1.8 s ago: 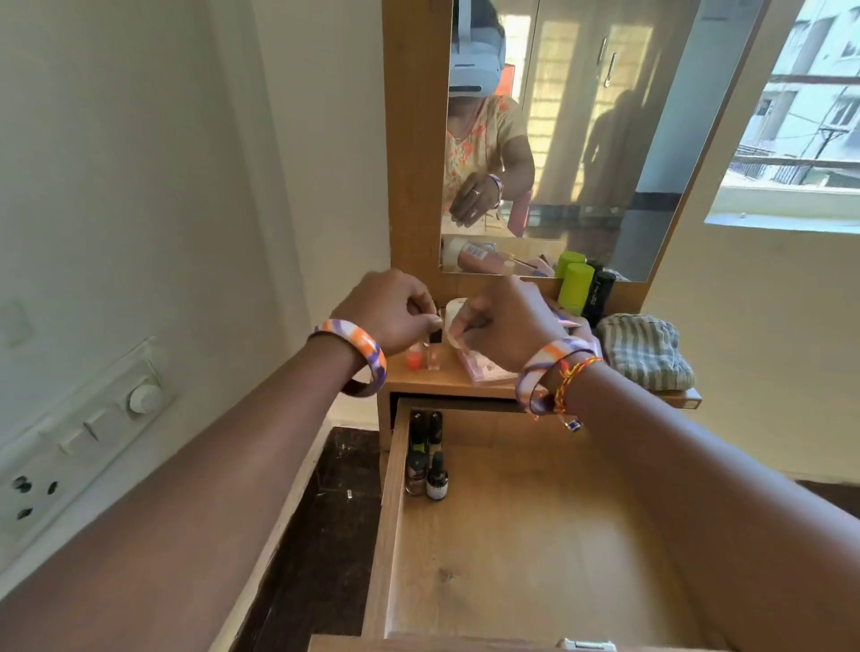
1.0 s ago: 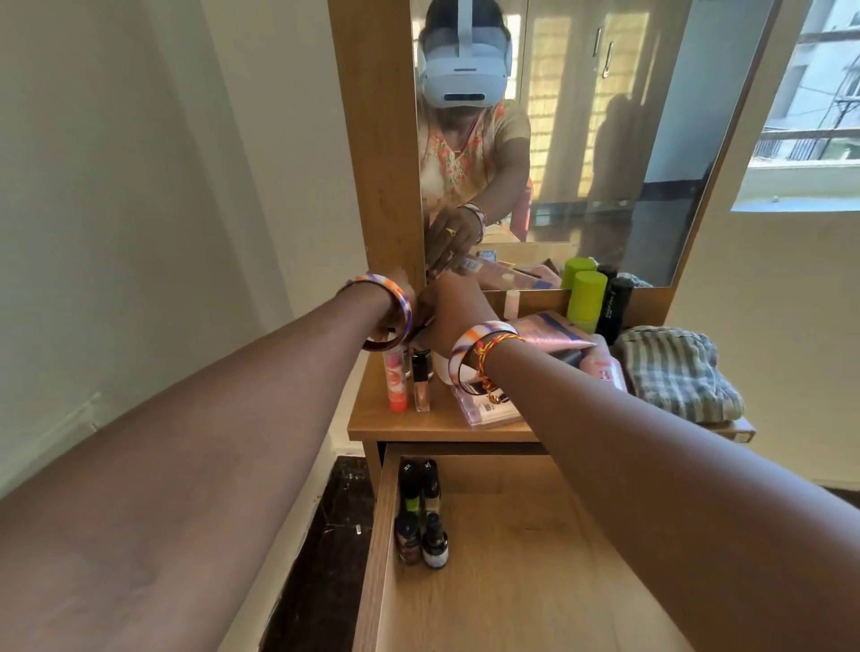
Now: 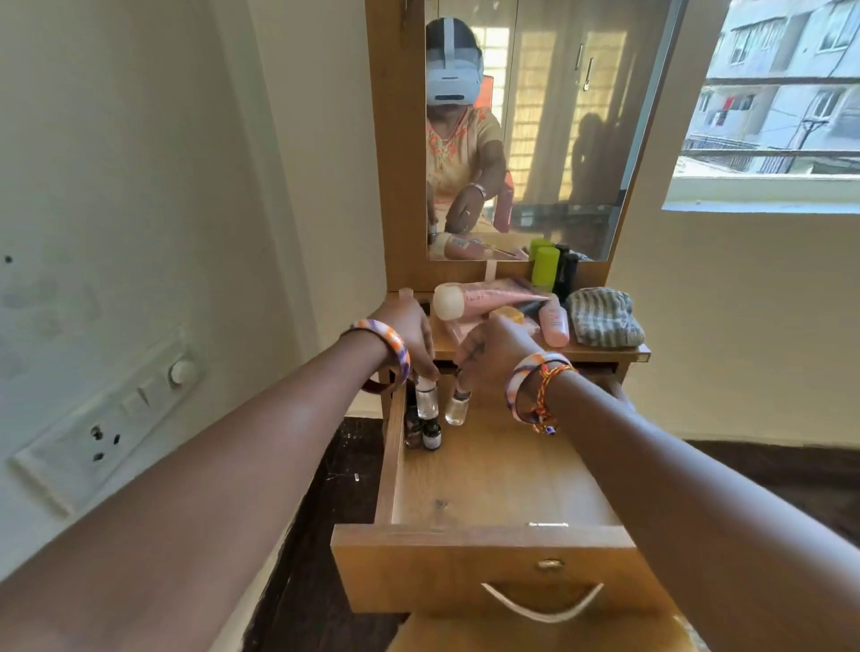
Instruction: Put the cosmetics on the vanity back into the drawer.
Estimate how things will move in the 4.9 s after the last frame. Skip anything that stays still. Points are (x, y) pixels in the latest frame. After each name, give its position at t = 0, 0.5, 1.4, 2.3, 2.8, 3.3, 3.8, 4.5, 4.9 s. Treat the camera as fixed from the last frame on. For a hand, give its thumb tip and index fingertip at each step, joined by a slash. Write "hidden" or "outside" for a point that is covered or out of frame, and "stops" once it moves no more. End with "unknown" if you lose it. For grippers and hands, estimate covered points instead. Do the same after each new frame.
small clear bottle with white label and black cap: (426, 397) (417, 455) (411, 441) stops
small clear bottle with black cap: (458, 405) (431, 452) (429, 444) stops
pink and coral lip balm stick: (406, 296) (406, 296) (406, 296) (426, 323) (551, 391) hidden hidden hidden hidden
peach nail polish with black cap: (424, 320) (424, 320) (424, 320) (438, 324) (568, 389) hidden hidden hidden hidden
left hand: (440, 371)/(429, 362) (415, 426)/(420, 417) (410, 297)/(408, 295) (426, 305)/(427, 301) (556, 377)/(552, 373) (577, 383)/(575, 377) (577, 382)/(573, 374) (574, 387)/(575, 372) (572, 391)/(573, 374)
right hand: (457, 385)/(457, 367) (434, 439)/(431, 416) (457, 334)/(449, 321) (443, 310)/(430, 297) (575, 373)/(563, 359) (594, 372)/(590, 372) (597, 383)/(593, 389) (597, 383)/(590, 383) (592, 384)/(587, 382)

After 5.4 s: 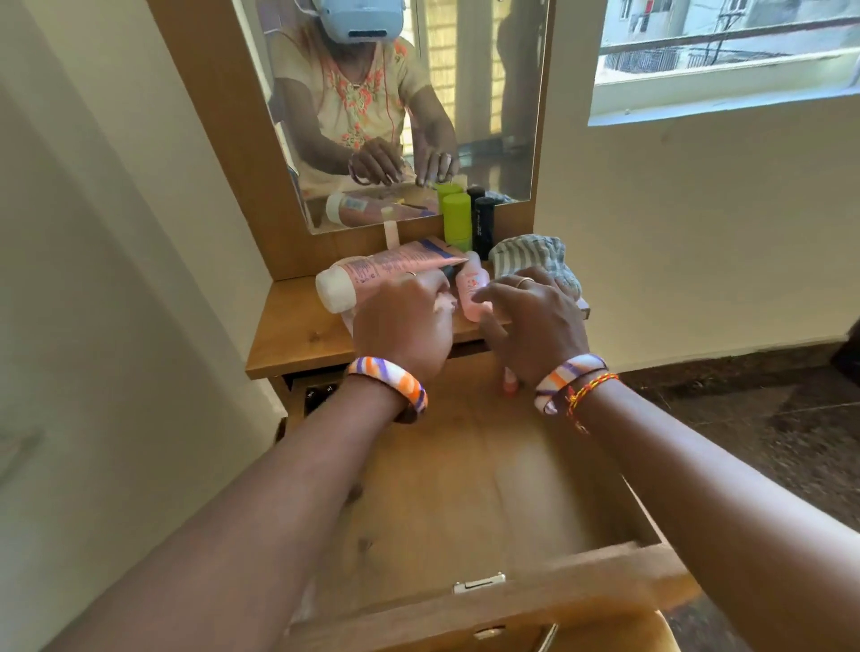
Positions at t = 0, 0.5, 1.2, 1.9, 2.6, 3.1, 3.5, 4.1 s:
gold nail polish with long black cap: (422, 293) (421, 294) (382, 392) (328, 501) (327, 519) stops
large pink tube with white cap: (387, 273) (387, 273) (387, 273) (387, 273) (387, 273) (387, 273) (389, 267) (386, 335)
left hand: (450, 290)/(443, 269) (416, 302)/(405, 263) (324, 395)/(318, 380) (284, 487)/(288, 481) (275, 469)/(266, 447) (358, 308)/(303, 272) (360, 289)/(334, 257) (315, 356)/(310, 308)
right hand: (485, 310)/(476, 300) (447, 281)/(417, 271) (396, 378)/(382, 363) (318, 491)/(316, 464) (323, 495)/(311, 458) (427, 364)/(416, 355) (439, 380)/(429, 372) (525, 291)/(501, 323)

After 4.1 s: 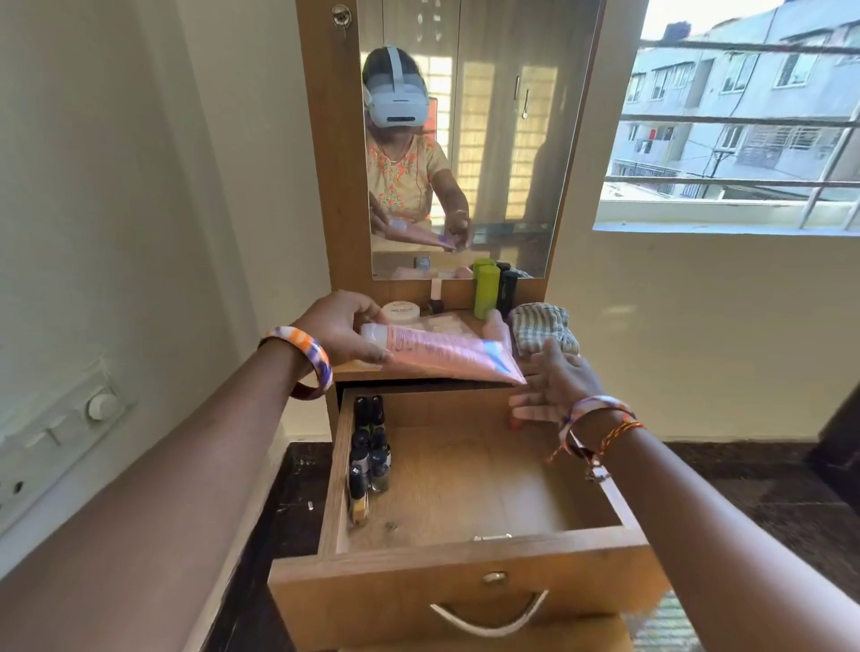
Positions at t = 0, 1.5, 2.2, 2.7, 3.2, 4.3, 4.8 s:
large pink tube with white cap: (441, 352) (500, 525) stops
dark nail polish with pale pink cap: (435, 296) (435, 296) (436, 278) (448, 322) (412, 444) (379, 493) (377, 492)
left hand: (391, 359)/(388, 327) (466, 335)/(457, 334) (424, 256)/(433, 249) (455, 309)/(450, 292) (356, 397)/(355, 391) (348, 436)/(351, 419) (397, 386)/(385, 357)
right hand: (540, 336)/(520, 358) (497, 443)/(494, 432) (476, 328)/(472, 321) (435, 353)/(437, 329) (413, 466)/(410, 443) (388, 500)/(393, 483) (412, 473)/(422, 460)

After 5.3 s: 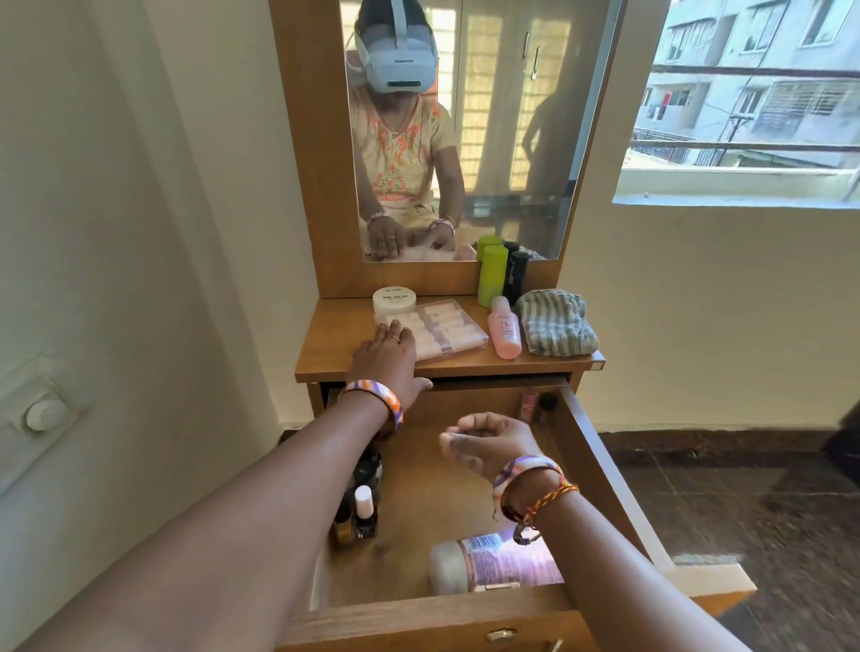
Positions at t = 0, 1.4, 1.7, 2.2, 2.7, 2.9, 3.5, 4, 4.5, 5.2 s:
clear flat case of cream-colored tubes: (434, 331) (436, 376) (472, 431) (485, 491) (480, 493) (476, 498) (469, 494) (470, 488) (453, 482) (432, 458)
left hand: (428, 373)/(405, 320) (404, 397)/(383, 364) (448, 456)/(425, 412) (449, 515)/(438, 492) (445, 516)/(423, 489) (443, 512)/(422, 493) (446, 525)/(414, 493) (440, 525)/(425, 501) (451, 503)/(447, 499) (450, 508)/(437, 479)
right hand: (440, 444)/(456, 431) (471, 375)/(490, 359) (515, 432)/(524, 427) (521, 492)/(530, 475) (531, 517)/(529, 484) (522, 518)/(525, 501) (521, 524)/(521, 502) (516, 529)/(520, 508) (501, 508)/(510, 490) (466, 519)/(470, 469)

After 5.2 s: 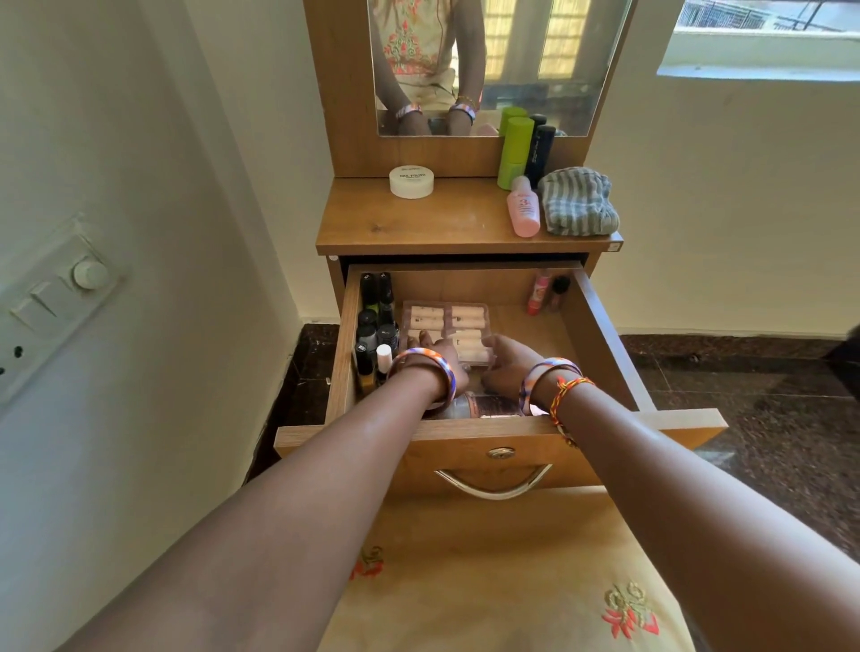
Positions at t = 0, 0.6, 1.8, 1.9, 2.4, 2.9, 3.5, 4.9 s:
lime green bottle: (515, 152) (515, 152) (515, 152) (515, 152) (523, 146) (509, 124) (535, 288) (542, 302)
slim black bottle: (539, 156) (539, 156) (539, 156) (539, 156) (536, 156) (545, 119) (558, 302) (565, 306)
left hand: (462, 372)/(450, 351) (462, 373)/(445, 338) (488, 215)/(474, 190) (498, 174)/(472, 144) (519, 146)/(525, 113) (508, 107)/(509, 74) (556, 259)/(543, 231) (548, 290)/(543, 258)
right hand: (476, 380)/(481, 342) (485, 378)/(487, 343) (526, 210)/(514, 174) (542, 180)/(532, 143) (542, 149)/(535, 123) (558, 109)/(555, 72) (578, 286)/(575, 275) (583, 305)/(574, 283)

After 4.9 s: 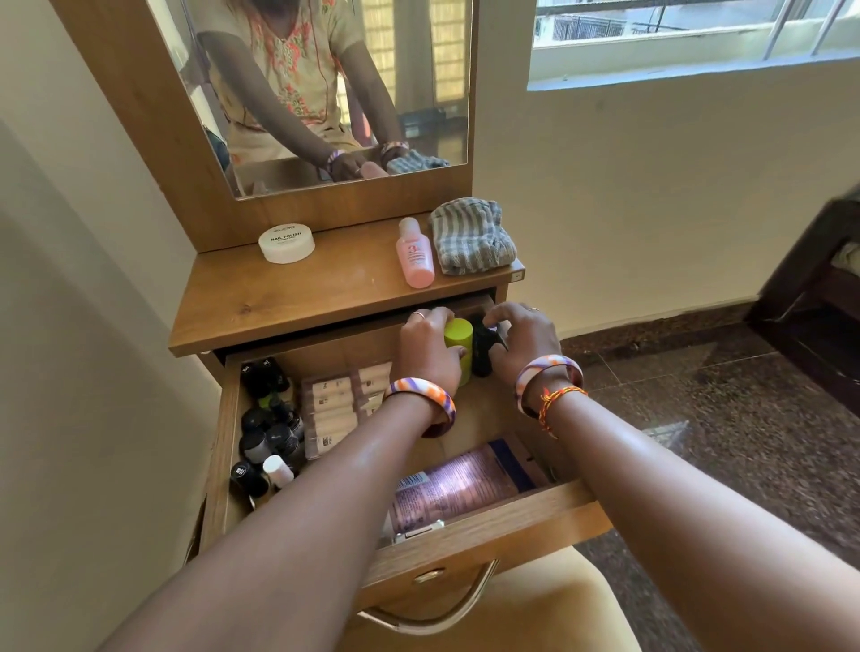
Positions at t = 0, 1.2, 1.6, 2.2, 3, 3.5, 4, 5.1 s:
round white jar: (286, 243) (293, 247) (306, 278) (425, 391) (468, 416) (475, 413) (482, 410) hidden
small pink bottle: (415, 254) (415, 254) (415, 254) (415, 254) (415, 254) (415, 254) (408, 241) (425, 371)
left hand: (458, 339)/(446, 304) (296, 243)/(287, 245) (312, 266)/(288, 256) (407, 375)/(402, 371) (463, 438)/(467, 433) (467, 454)/(468, 416) (385, 315)/(391, 271) (433, 401)/(436, 393)
right hand: (500, 347)/(486, 323) (327, 269)/(332, 231) (326, 272)/(316, 254) (441, 403)/(445, 375) (476, 424)/(481, 397) (467, 417)/(467, 410) (417, 290)/(393, 235) (421, 399)/(420, 366)

